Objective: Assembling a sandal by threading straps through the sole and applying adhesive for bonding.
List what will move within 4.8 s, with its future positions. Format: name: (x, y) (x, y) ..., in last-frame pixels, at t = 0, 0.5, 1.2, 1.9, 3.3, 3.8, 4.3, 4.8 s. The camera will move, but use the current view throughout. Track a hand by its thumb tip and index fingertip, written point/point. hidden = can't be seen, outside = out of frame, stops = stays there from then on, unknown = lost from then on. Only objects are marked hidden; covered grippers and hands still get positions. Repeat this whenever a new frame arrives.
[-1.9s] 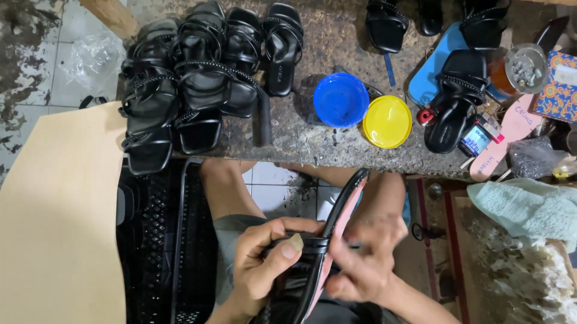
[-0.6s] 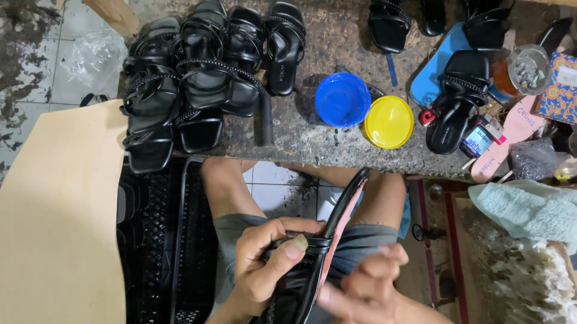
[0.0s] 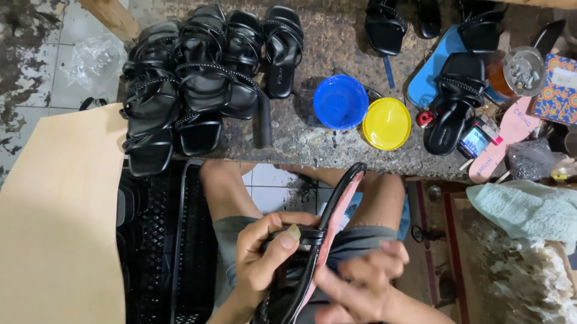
black strappy sandal with pink underside: (319, 245) (320, 242) (315, 232) (283, 205) (327, 218) (324, 217) (329, 216) (329, 216)
left hand: (295, 235)/(314, 223) (297, 230)/(315, 217) (264, 250)/(276, 225) (254, 229)/(265, 202) (310, 260)/(315, 235) (307, 250)/(312, 221) (310, 252)/(322, 223) (308, 249)/(322, 222)
right hand: (330, 319)/(320, 260) (329, 314)/(319, 265) (363, 187)/(386, 125) (328, 130)/(339, 110) (356, 282)/(326, 240) (335, 308)/(325, 259) (338, 302)/(321, 260) (340, 297)/(326, 254)

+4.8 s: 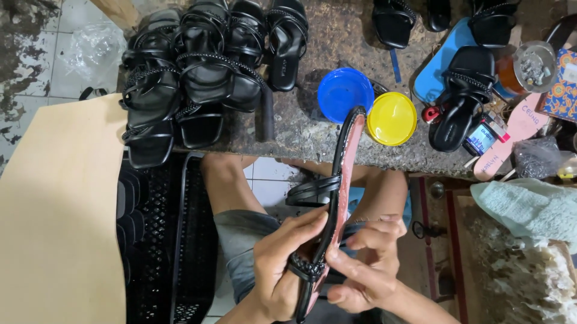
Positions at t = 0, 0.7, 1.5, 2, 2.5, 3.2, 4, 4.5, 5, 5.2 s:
black strappy sandal with pink underside: (334, 212) (328, 213) (327, 211) (316, 205) (299, 196) (325, 209) (330, 214) (331, 212) (325, 207) (309, 203)
left hand: (311, 246)/(326, 218) (313, 244)/(321, 212) (306, 239)/(323, 207) (291, 227)/(308, 195) (278, 217)/(290, 186) (306, 231)/(323, 203) (305, 243)/(329, 207) (309, 239)/(331, 203) (305, 215)/(323, 191) (291, 211)/(304, 186)
right hand: (343, 295)/(329, 250) (331, 304)/(322, 258) (326, 321)/(317, 274) (358, 230)/(340, 207) (347, 122)/(348, 118) (348, 307)/(324, 260) (348, 314)/(327, 272) outside/(320, 277) (330, 304)/(308, 258) (348, 149)/(350, 128)

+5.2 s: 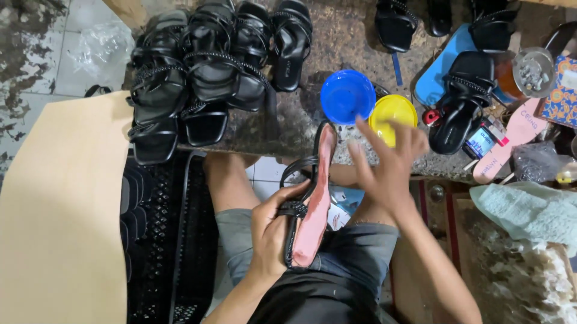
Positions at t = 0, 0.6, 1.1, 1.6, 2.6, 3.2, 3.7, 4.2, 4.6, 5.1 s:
black strappy sandal with pink underside: (315, 200) (315, 193) (331, 205) (332, 209) (338, 203) (290, 194) (288, 187) (316, 199) (306, 209) (290, 223)
left hand: (297, 207)/(310, 183) (298, 199)/(312, 177) (316, 205)/(332, 190) (317, 207)/(334, 193) (307, 218)/(327, 194) (310, 197)/(318, 176) (296, 185)/(311, 168) (302, 188)/(322, 171) (285, 203)/(295, 185) (277, 202)/(291, 183)
right hand: (353, 149)/(355, 128) (367, 194)/(348, 174) (337, 294)/(312, 256) (336, 300)/(312, 255) (350, 284)/(330, 243) (341, 122)/(359, 96) (357, 181)/(336, 160) (305, 282)/(300, 216) (385, 214)/(367, 164) (333, 214)/(335, 167)

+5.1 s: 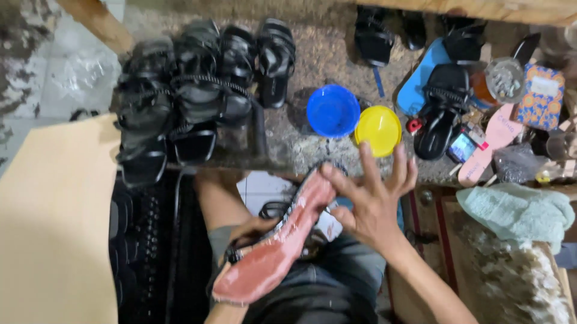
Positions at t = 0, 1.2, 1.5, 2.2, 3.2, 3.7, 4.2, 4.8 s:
black strappy sandal with pink underside: (279, 238) (264, 209) (276, 209) (276, 209) (293, 229) (272, 238) (270, 206) (312, 171)
left hand: (265, 219)/(278, 199) (267, 193)/(293, 175) (275, 197)/(304, 178) (279, 197)/(302, 188) (284, 211)/(293, 218) (245, 220)/(259, 208) (209, 227)/(212, 195) (299, 247)/(297, 207)
right hand: (320, 228)/(319, 181) (339, 146)/(337, 140) (290, 271)/(285, 231) (276, 309)/(264, 245) (313, 250)/(302, 221) (318, 249)/(314, 213) (348, 218)/(349, 167) (297, 253)/(290, 211)

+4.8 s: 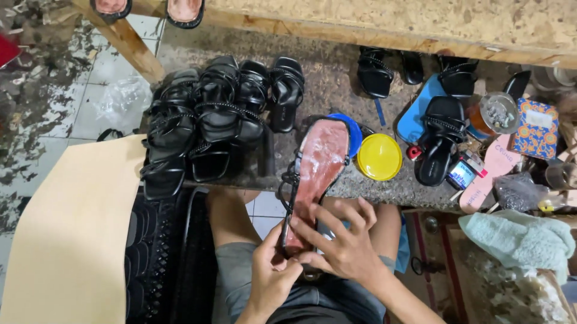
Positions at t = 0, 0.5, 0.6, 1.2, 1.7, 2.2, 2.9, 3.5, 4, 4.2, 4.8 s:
black strappy sandal with pink underside: (316, 182) (316, 153) (301, 116) outside outside outside outside stops
left hand: (303, 254)/(302, 217) (287, 223)/(280, 186) (278, 191)/(268, 156) outside (235, 9)/(233, 6) (237, 23)/(232, 19) (315, 234)/(317, 234) (312, 228)/(316, 209) (308, 181)/(321, 160) (295, 169)/(311, 153) (327, 184)/(334, 196)
right hand: (300, 256)/(296, 218) (375, 186)/(366, 157) (374, 186)/(366, 160) (302, 175)/(295, 157) (289, 188)/(283, 176) (298, 200)/(296, 185) (323, 224)/(334, 201) (329, 238)/(358, 199) (309, 228)/(317, 192) (304, 229)/(332, 193) (328, 230)/(353, 202)

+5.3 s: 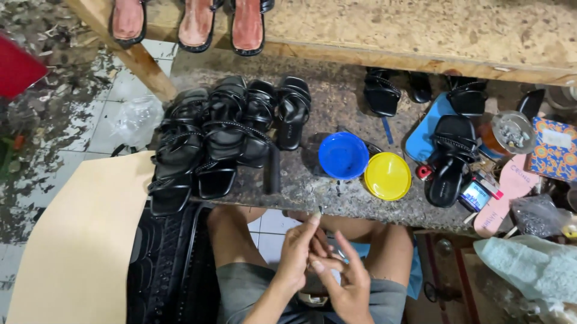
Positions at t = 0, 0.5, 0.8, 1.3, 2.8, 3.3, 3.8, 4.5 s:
left hand: (316, 214)/(322, 237) (326, 250)/(314, 259) (320, 241)/(319, 253) (326, 224)/(324, 236) (332, 259)/(330, 268) (333, 251)/(350, 231) (300, 238)/(323, 221) (182, 183)/(190, 169)
right hand: (316, 266)/(337, 232) (328, 246)/(341, 221) (345, 218)/(352, 204) (387, 110)/(414, 91) (423, 170)/(448, 154) (335, 250)/(359, 219) (310, 276)/(331, 235) (298, 272)/(314, 238)

